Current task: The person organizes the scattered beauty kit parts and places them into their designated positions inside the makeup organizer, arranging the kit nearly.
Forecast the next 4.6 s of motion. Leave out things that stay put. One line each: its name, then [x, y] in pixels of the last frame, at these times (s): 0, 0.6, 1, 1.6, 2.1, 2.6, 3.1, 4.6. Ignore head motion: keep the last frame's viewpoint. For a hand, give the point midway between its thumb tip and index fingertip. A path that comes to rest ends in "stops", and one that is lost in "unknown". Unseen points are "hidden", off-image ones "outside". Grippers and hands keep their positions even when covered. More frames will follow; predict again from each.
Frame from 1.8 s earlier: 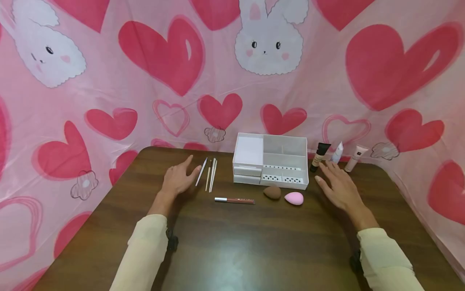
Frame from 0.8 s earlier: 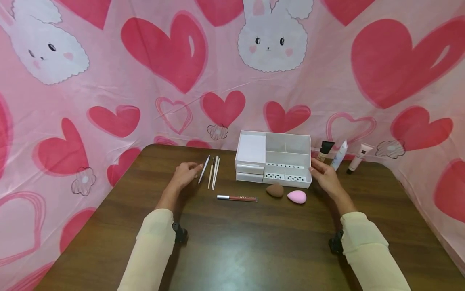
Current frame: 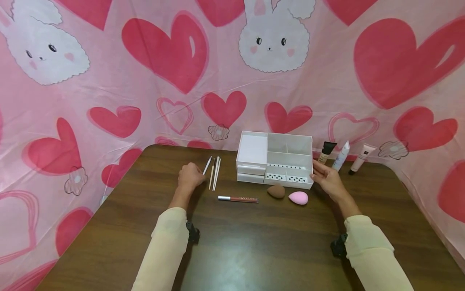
lavender-white makeup brush: [206, 168] [204, 168] [204, 167] [208, 164] [212, 161] [219, 155] [222, 153] [238, 144]
left hand: [202, 178] [202, 178] [202, 177] [206, 175] [210, 171] [217, 165] [220, 163] [237, 153]

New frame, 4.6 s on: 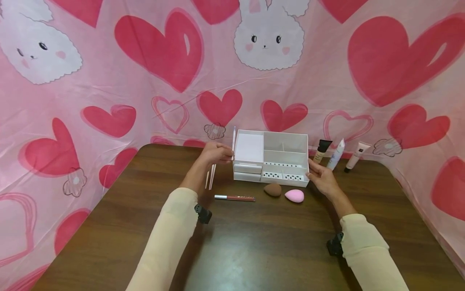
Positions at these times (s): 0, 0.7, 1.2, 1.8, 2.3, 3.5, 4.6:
lavender-white makeup brush: [234, 143] [243, 141] [249, 142] [253, 144] [257, 145] [261, 147] [261, 147]
left hand: [233, 152] [243, 150] [249, 151] [252, 152] [257, 154] [262, 156] [258, 153]

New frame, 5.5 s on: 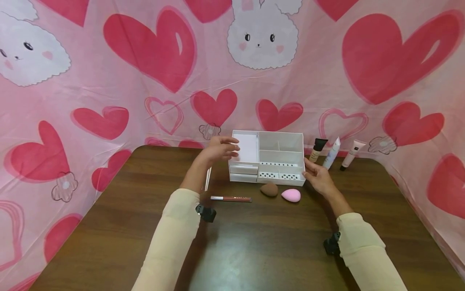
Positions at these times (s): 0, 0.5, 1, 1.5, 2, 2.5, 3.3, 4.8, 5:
left hand: [238, 145] [225, 148] [207, 153] [199, 165] [199, 176] [201, 181] stops

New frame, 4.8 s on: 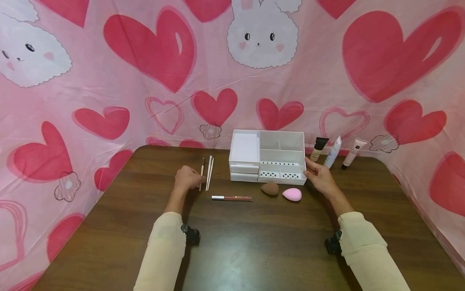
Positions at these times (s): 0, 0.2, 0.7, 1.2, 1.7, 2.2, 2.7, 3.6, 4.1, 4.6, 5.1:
cream makeup brush with brown tip: [202, 173] [201, 172] [205, 167] [209, 160] [218, 157] [224, 153] [229, 149] [238, 140] [241, 137] [248, 140] [254, 142]
left hand: [202, 181] [201, 180] [204, 174] [209, 170] [218, 166] [225, 162] [230, 157] [240, 149] [245, 147] [251, 149] [256, 153]

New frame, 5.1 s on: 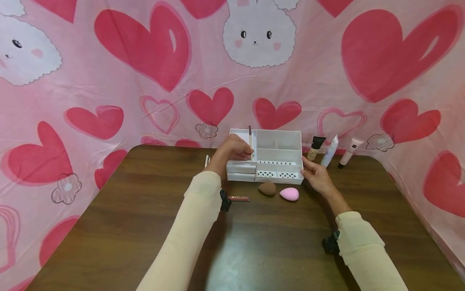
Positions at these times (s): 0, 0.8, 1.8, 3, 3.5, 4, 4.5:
left hand: [253, 152] [254, 154] [254, 155] [224, 151] [207, 158] [200, 170] [199, 178]

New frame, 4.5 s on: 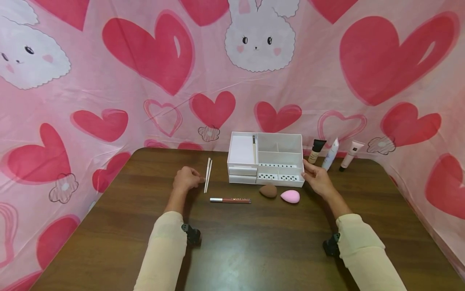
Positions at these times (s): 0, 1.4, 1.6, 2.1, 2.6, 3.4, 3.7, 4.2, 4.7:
slim white makeup brush: [207, 175] [204, 177] [204, 177] [204, 178] [203, 178] [203, 175] [206, 173] [211, 168] [214, 162]
left hand: [201, 180] [201, 183] [201, 183] [201, 184] [203, 185] [204, 181] [206, 179] [211, 174] [214, 169]

